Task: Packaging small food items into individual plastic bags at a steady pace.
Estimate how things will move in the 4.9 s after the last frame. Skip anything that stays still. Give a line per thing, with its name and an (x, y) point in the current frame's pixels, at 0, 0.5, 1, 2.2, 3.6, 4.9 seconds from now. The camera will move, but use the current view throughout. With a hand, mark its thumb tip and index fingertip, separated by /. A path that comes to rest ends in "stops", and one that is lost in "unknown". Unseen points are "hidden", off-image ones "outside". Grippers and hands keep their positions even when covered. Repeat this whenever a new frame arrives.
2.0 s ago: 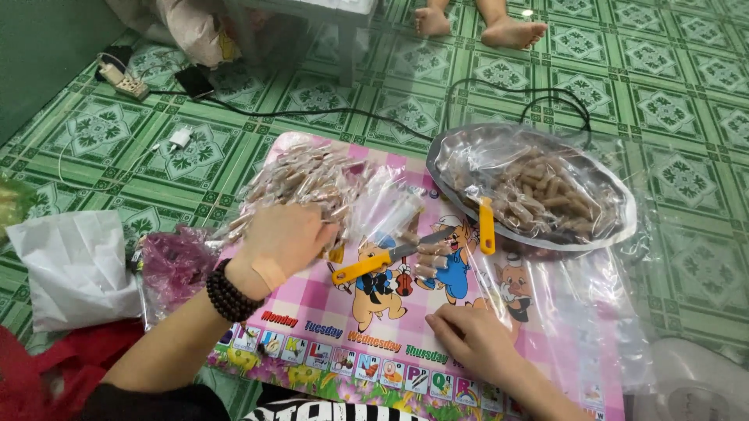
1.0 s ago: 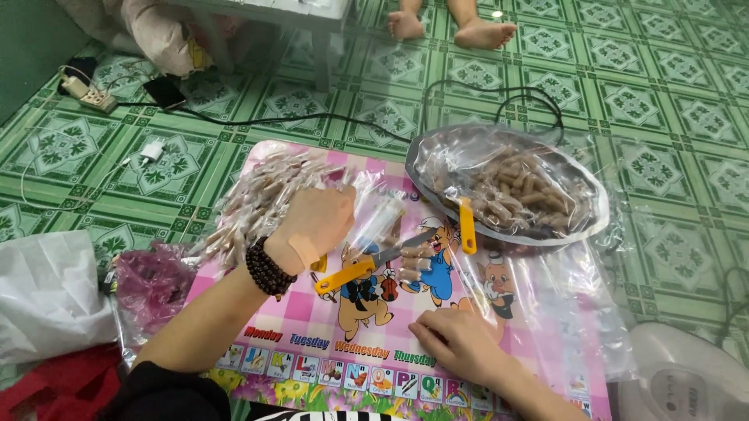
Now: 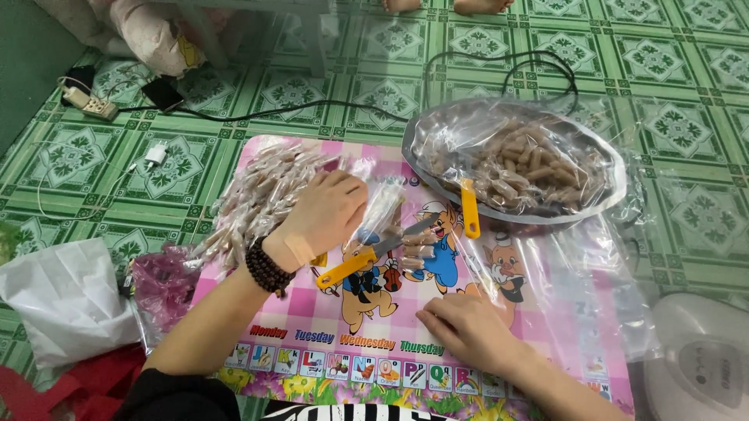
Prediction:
small clear plastic wrapper: hidden (436, 284) (449, 289) (439, 274) (472, 269) (450, 270)
small brown candy stick: (413, 275) hidden hidden hidden (415, 273) (444, 271)
left hand: (366, 205)/(365, 202) (426, 280)/(432, 278) (424, 291)/(437, 278) (424, 275)/(442, 235) (412, 260)/(417, 241) (451, 279)/(458, 254)
right hand: (421, 316)/(436, 329) (486, 274)/(426, 264) (466, 313)/(426, 254) (447, 315)/(425, 248) (497, 257)/(487, 239) (459, 277)/(450, 256)

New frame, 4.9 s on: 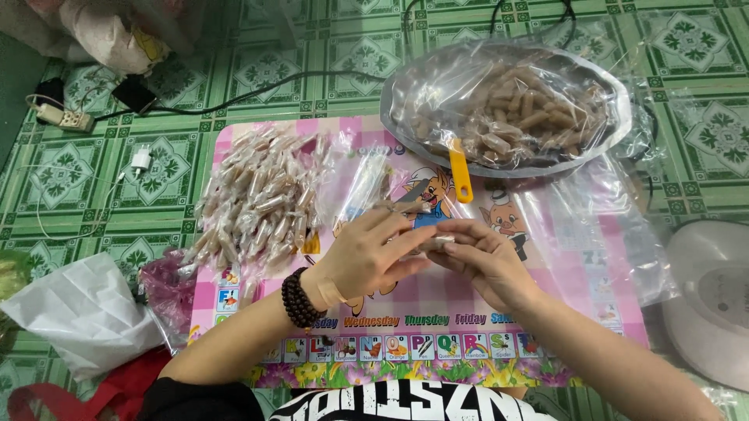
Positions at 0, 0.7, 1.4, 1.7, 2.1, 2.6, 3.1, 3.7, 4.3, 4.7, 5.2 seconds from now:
small clear plastic wrapper: (438, 243) (433, 254) (414, 265) (413, 260) (415, 265) (414, 271) (414, 271) (415, 270) (416, 271) (411, 271) (417, 267)
small brown candy stick: (433, 244) hidden hidden hidden hidden hidden hidden hidden hidden (414, 283) hidden
left hand: (436, 256)/(441, 228) (425, 265)/(427, 266) (413, 288)/(411, 286) (412, 288)/(411, 285) (401, 279)/(414, 270) (388, 200)/(400, 170) (433, 291)/(421, 287) (413, 292)/(408, 281) (403, 283)/(408, 251) (379, 257)/(380, 244) (413, 289)/(408, 277)
right hand: (450, 248)/(440, 227) (435, 258)/(424, 248) (418, 296)/(419, 290) (417, 292)/(419, 284) (420, 281)/(420, 276) (420, 282)/(423, 278) (428, 289)/(421, 281) (423, 282)/(412, 263) (425, 283)/(426, 280) stops

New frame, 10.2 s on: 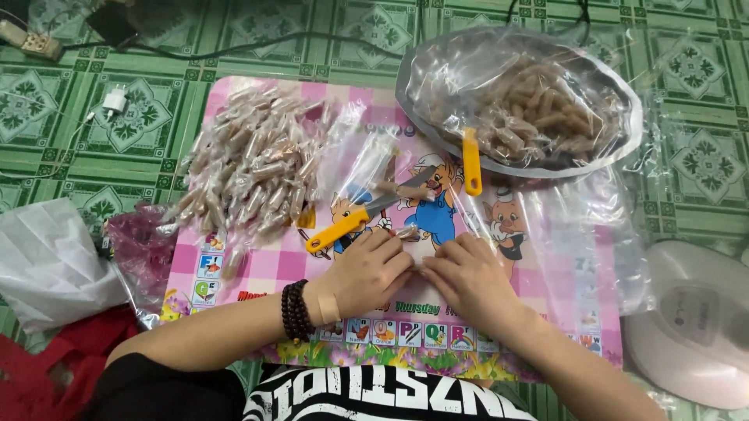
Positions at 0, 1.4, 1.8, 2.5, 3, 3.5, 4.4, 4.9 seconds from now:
right hand: (422, 270)/(424, 266) (422, 267)/(433, 269) (422, 269)/(429, 268) (421, 268)/(423, 261) (424, 267)/(422, 256) (424, 272)/(421, 264) (442, 256)/(428, 236) (434, 263)/(432, 227)

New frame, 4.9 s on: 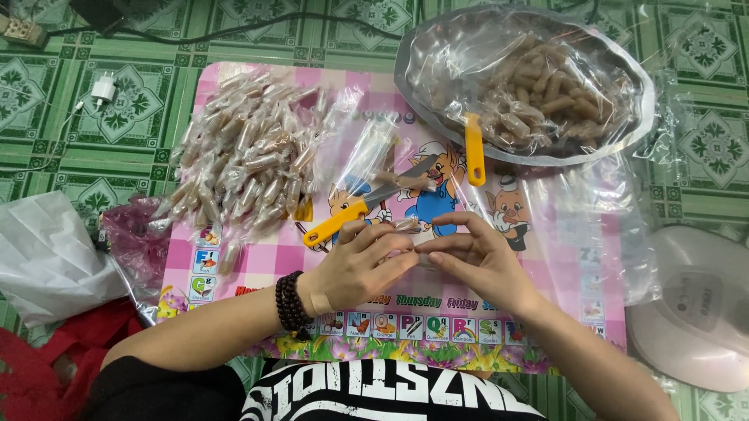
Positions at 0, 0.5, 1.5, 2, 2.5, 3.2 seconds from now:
left hand: (412, 263)/(416, 259) (414, 268)/(414, 259) (413, 273)/(402, 260) (406, 264)/(404, 259) (403, 259)/(400, 259) (400, 259)/(399, 255)
right hand: (432, 260)/(429, 223) (424, 261)/(413, 229) (421, 266)/(413, 245) (419, 273)/(419, 263) stops

